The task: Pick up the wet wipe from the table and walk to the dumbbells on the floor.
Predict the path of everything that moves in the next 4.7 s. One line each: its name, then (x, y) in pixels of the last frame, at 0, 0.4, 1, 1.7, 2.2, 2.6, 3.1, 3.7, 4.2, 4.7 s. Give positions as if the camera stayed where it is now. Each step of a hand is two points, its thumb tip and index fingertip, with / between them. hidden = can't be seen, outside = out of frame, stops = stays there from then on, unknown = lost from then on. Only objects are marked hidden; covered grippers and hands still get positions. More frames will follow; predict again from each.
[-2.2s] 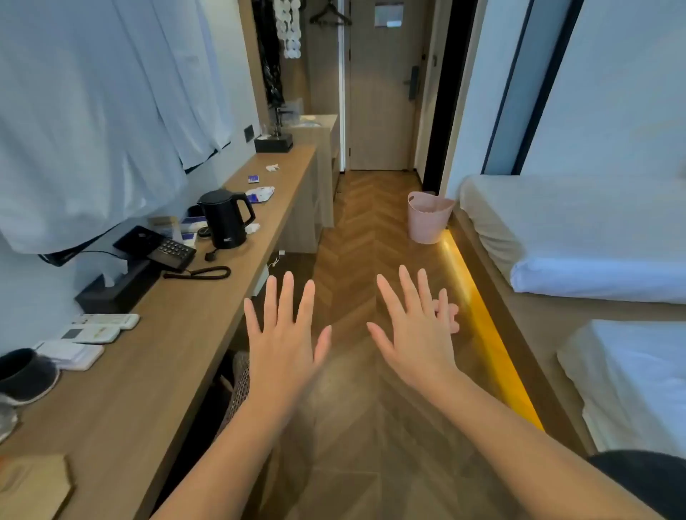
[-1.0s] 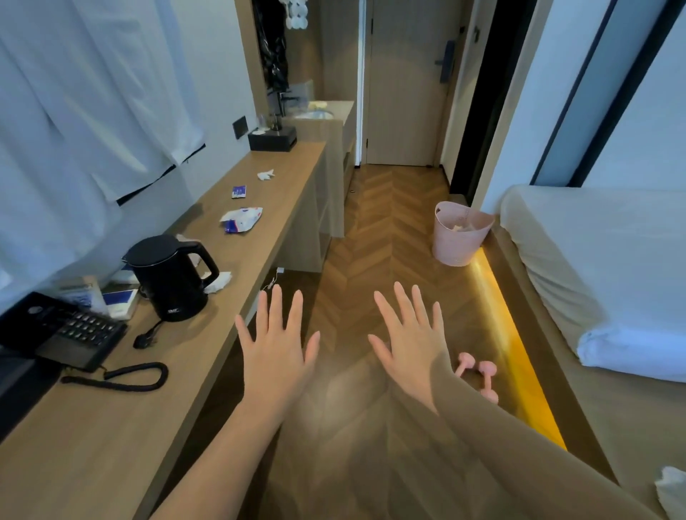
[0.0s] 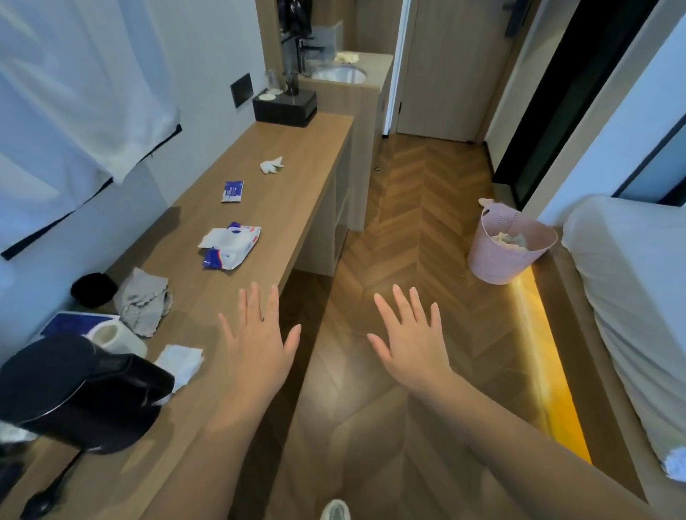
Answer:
white wet wipe: hidden hidden hidden hidden hidden (225, 231) (258, 211) (359, 198) (457, 238) (541, 288)
left hand: (298, 319)/(268, 279) (289, 275)/(263, 247) (266, 240)/(238, 230) (229, 241)/(210, 240) (221, 251)/(218, 249) (225, 237)/(225, 227) (248, 214)/(252, 216) (348, 186)/(351, 195) (451, 220)/(447, 227) (541, 267)/(535, 274)
right hand: (367, 330)/(377, 291) (337, 267)/(339, 240) (295, 227)/(288, 209) (248, 229)/(236, 221) (235, 232)/(231, 233) (237, 228)/(221, 226) (268, 207)/(266, 206) (370, 192)/(367, 193) (471, 234)/(463, 246) (571, 289)/(559, 292)

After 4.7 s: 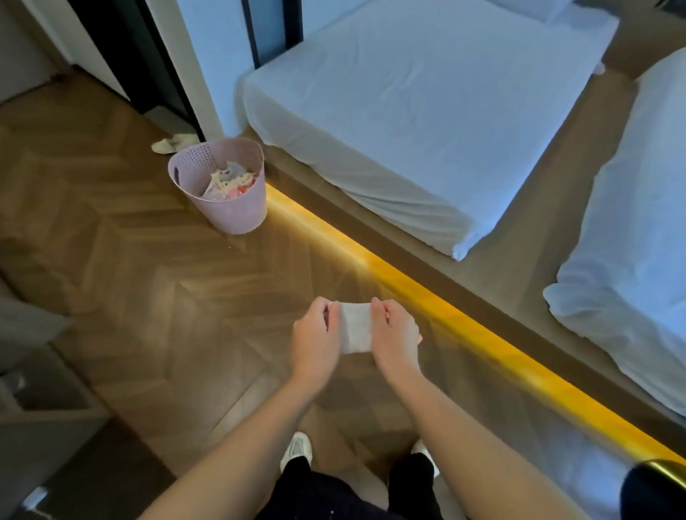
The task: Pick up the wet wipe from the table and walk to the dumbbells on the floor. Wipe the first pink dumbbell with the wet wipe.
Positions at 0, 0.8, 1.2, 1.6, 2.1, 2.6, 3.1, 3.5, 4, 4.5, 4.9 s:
white wet wipe: (355, 327) (467, 283) (434, 237) (392, 239) (385, 305) (388, 331) (415, 317) (370, 325) (362, 329) (407, 354) (445, 358)
pink dumbbell: (381, 342) (381, 342) (381, 342) (381, 342) (381, 342) (381, 342) (381, 342) (381, 342) (382, 347) (430, 375) (478, 382)
left hand: (331, 302)/(336, 322) (441, 272)/(453, 283) (407, 230)/(414, 240) (376, 245)/(385, 249) (373, 317)/(378, 317) (384, 343)/(385, 345) (412, 329)/(416, 330) (381, 345)/(379, 350) (381, 333)/(378, 341) (415, 358)/(408, 367) (465, 364)/(455, 374)
right hand: (377, 298)/(368, 307) (473, 256)/(475, 270) (432, 211)/(436, 223) (380, 219)/(389, 230) (369, 299)/(377, 303) (376, 325)/(381, 333) (407, 315)/(409, 321) (366, 323)/(365, 326) (357, 328)/(359, 330) (408, 354)/(409, 365) (447, 361)/(451, 373)

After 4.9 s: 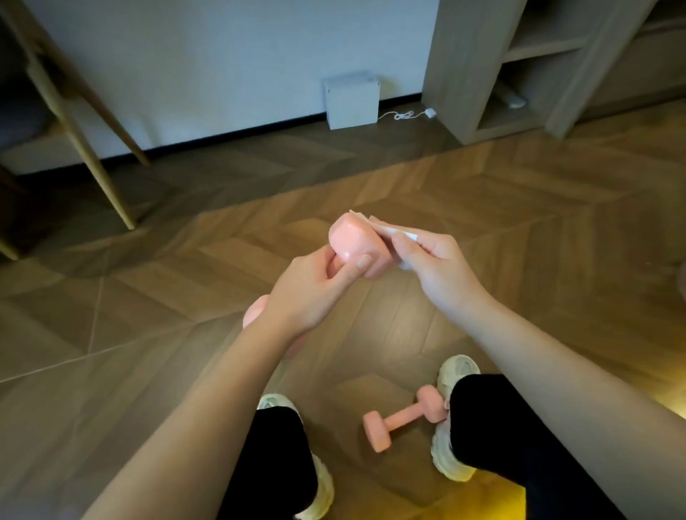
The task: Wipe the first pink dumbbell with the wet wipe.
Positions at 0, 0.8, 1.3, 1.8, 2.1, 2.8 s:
white wet wipe: (399, 236) (362, 236) (366, 233) (366, 235) (364, 232) (374, 235)
pink dumbbell: (316, 284) (316, 280) (325, 276) (327, 279) (322, 276) (331, 280)
left hand: (368, 254)/(354, 272) (344, 248)/(335, 290) (343, 242)/(355, 285) (342, 244)/(354, 290) (338, 238)/(341, 290) (326, 228)/(332, 287)
right hand: (391, 238)/(368, 224) (370, 242)/(350, 236) (374, 238)/(354, 232) (376, 241)/(355, 237) (371, 239)/(351, 233) (382, 236)/(360, 235)

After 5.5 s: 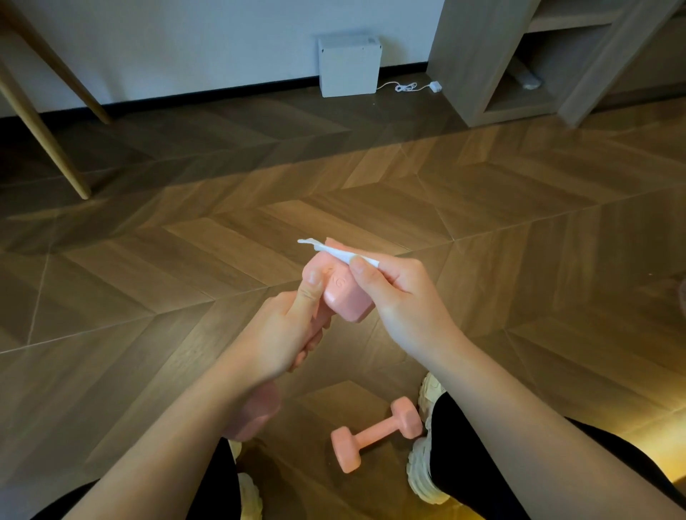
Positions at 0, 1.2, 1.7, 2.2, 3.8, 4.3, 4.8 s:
white wet wipe: (339, 253) (367, 272) (339, 250) (371, 277) (341, 246) (341, 253) (341, 260)
pink dumbbell: (301, 339) (291, 322) (300, 339) (292, 324) (299, 336) (294, 337) (289, 338)
left hand: (323, 263)/(314, 340) (279, 243)/(317, 296) (314, 267)/(304, 332) (284, 250)/(306, 311) (327, 252)/(377, 287) unknown
right hand: (354, 259)/(330, 255) (364, 255)/(345, 274) (358, 259)/(331, 250) (367, 265)/(339, 251) (369, 260)/(336, 253) unknown

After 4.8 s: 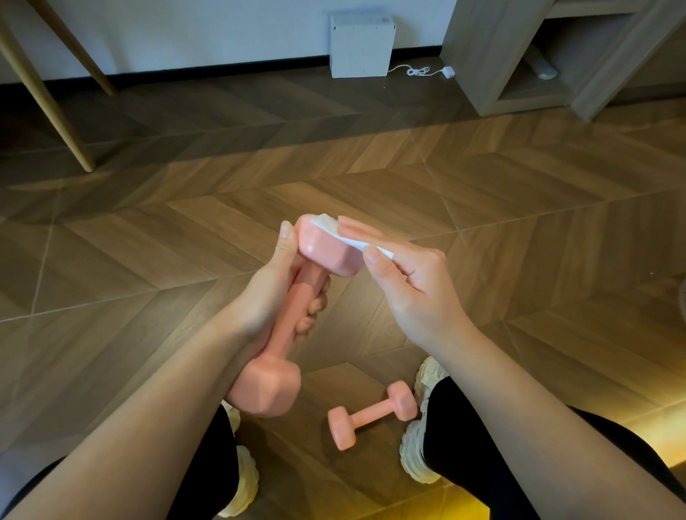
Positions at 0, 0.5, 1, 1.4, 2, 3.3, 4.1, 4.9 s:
white wet wipe: (349, 237) (393, 244) (387, 281) (382, 318) (395, 298) (308, 297) (326, 283) (324, 290)
pink dumbbell: (295, 312) (304, 313) (294, 299) (283, 309) (299, 253) (224, 268) (234, 268) (241, 271)
left hand: (292, 222)/(322, 289) (303, 221)/(368, 245) (335, 239)/(338, 293) (358, 333)/(328, 316) (316, 256)/(315, 293) (223, 224)/(212, 249) (233, 224)/(220, 247) (241, 218)/(234, 245)
right hand: (368, 246)/(341, 231) (380, 238)/(350, 237) (376, 251)/(352, 246) (345, 310)/(337, 305) (370, 265)/(356, 263) (289, 308)/(285, 265) (300, 283)/(286, 275) (312, 298)/(305, 268)

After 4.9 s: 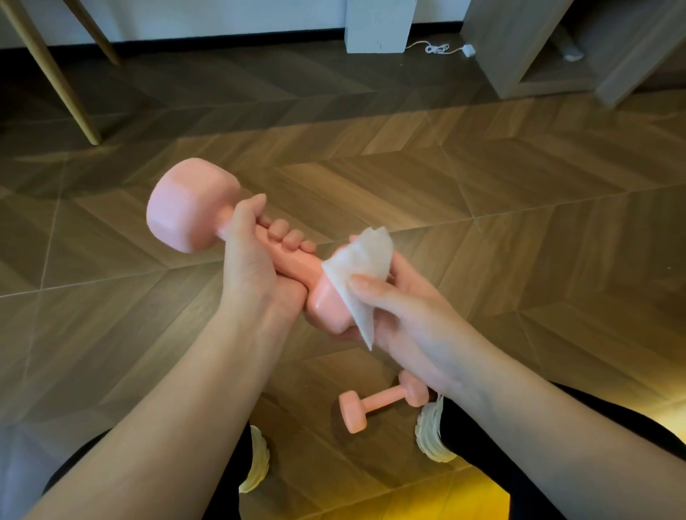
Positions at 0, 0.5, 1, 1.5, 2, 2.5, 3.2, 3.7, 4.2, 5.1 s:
white wet wipe: (360, 273) (342, 278) (338, 280) (352, 269) (338, 274) (338, 279) (351, 270) (357, 270) (352, 270) (361, 257)
pink dumbbell: (270, 251) (258, 245) (260, 249) (262, 240) (257, 245) (254, 246) (266, 246) (269, 251) (270, 249) (268, 241)
left hand: (270, 194)/(264, 223) (263, 196)/(254, 223) (264, 207)/(253, 230) (266, 192)/(259, 218) (256, 199)/(245, 224) (254, 201)/(242, 225) (268, 199)/(256, 223) (267, 199)/(260, 224) (272, 204)/(261, 228) (262, 191)/(258, 217)
right hand: (350, 281)/(339, 250) (321, 278)/(323, 249) (313, 277)/(324, 248) (332, 273)/(314, 254) (321, 289)/(318, 247) (317, 289)/(315, 253) (332, 256)/(324, 251) (341, 257)/(332, 247) (333, 256)/(322, 260) (351, 264)/(314, 259)

